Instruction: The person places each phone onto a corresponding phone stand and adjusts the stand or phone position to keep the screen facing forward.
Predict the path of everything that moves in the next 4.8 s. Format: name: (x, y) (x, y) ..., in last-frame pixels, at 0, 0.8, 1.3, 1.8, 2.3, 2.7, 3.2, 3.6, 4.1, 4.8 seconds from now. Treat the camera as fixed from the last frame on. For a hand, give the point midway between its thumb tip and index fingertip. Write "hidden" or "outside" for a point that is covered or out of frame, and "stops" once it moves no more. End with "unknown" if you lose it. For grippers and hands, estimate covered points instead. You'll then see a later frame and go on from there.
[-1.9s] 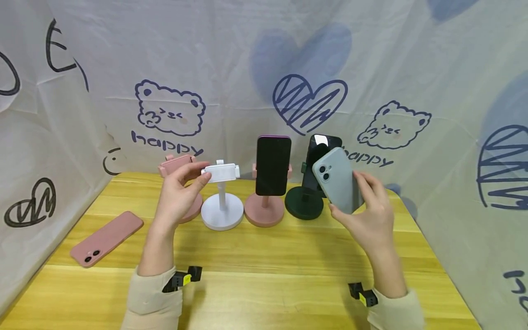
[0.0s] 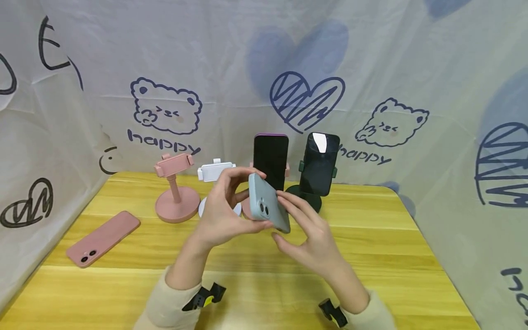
light blue phone: (268, 204) (286, 199) (294, 195) (293, 201) (280, 175) (254, 136) (223, 131) (221, 138) stops
left hand: (260, 197) (270, 190) (272, 197) (272, 199) (243, 177) (196, 162) (204, 169) stops
right hand: (274, 214) (283, 214) (286, 206) (296, 200) (286, 171) (260, 132) (229, 128) (230, 127) (226, 122) (225, 120)

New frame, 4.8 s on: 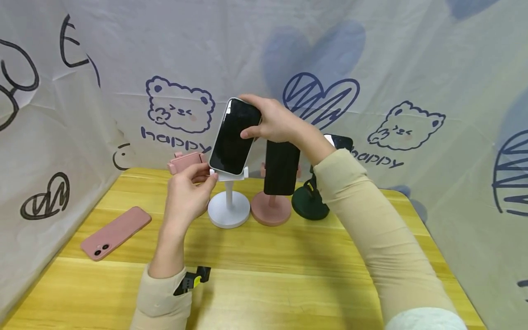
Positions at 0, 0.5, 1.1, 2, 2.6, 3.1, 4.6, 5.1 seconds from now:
light blue phone: (235, 137) (235, 137) (232, 140) (229, 143) (230, 145) (230, 146) (228, 153) (228, 158)
right hand: (239, 119) (237, 118) (232, 121) (227, 124) (230, 127) (230, 129) (227, 137) (229, 144)

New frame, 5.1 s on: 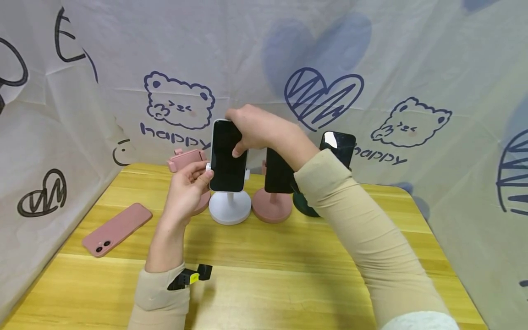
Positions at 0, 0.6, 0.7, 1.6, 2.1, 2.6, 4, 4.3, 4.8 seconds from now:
pink phone stand: (184, 162) (184, 162) (184, 162) (184, 162) (184, 162) (184, 162) (187, 185) (187, 186) (185, 191)
left hand: (214, 168) (212, 168) (213, 168) (213, 167) (213, 167) (212, 168) (175, 158) (177, 159) (171, 165)
right hand: (229, 142) (228, 152) (229, 152) (233, 143) (248, 165) (246, 170) stops

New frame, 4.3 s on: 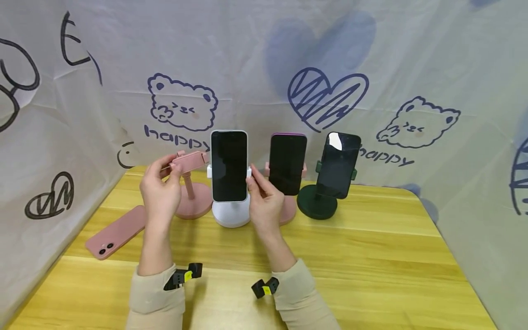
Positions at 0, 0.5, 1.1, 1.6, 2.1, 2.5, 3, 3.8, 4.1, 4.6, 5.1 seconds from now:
pink phone: (120, 232) (120, 232) (120, 232) (120, 232) (120, 232) (120, 232) (120, 232) (120, 232) (120, 232) (133, 232) hidden
pink phone stand: (190, 187) (188, 192) (184, 200) stops
left hand: (180, 160) (174, 166) (168, 174) (168, 174) (165, 174) (164, 174) (164, 173) (131, 181) (141, 203) (145, 226) unknown
right hand: (248, 172) (248, 172) (247, 170) (210, 177) (190, 178) stops

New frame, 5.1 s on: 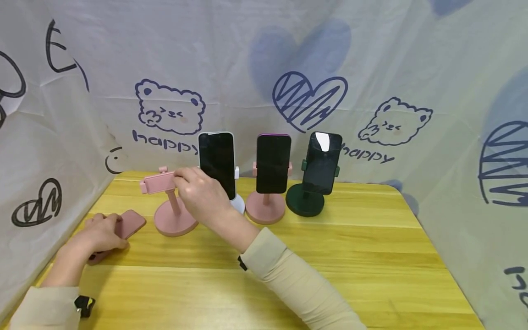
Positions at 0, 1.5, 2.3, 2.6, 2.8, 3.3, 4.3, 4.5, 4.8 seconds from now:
pink phone: hidden (102, 192) (124, 171) (146, 174) (166, 178) (214, 191) (229, 194) (230, 198) (231, 199)
pink phone stand: (172, 202) (171, 202) (159, 188) stops
right hand: (179, 180) (178, 185) (187, 191) (208, 187) (222, 184) (244, 182) (257, 192) (255, 196) (252, 200)

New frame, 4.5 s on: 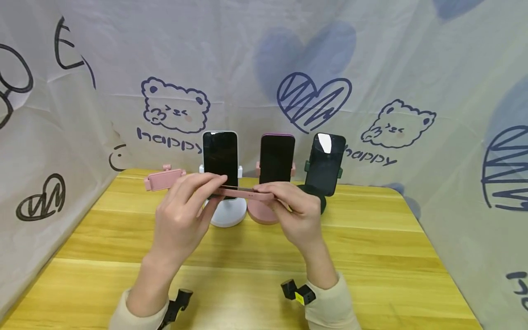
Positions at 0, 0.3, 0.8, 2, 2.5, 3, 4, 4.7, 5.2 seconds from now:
pink phone: (238, 193) (237, 194) (236, 194) (242, 186) (243, 173) (238, 173) (247, 192) (204, 142) (172, 141)
pink phone stand: (165, 184) (165, 184) (165, 184) (165, 184) (165, 184) (165, 184) (165, 184) (165, 184) (175, 200)
left hand: (226, 184) (225, 189) (219, 190) (228, 188) (230, 183) (228, 183) (224, 194) (149, 171) (156, 178)
right hand: (259, 194) (256, 198) (266, 187) (265, 185) (263, 181) (258, 183) (249, 192) (213, 140) (180, 137)

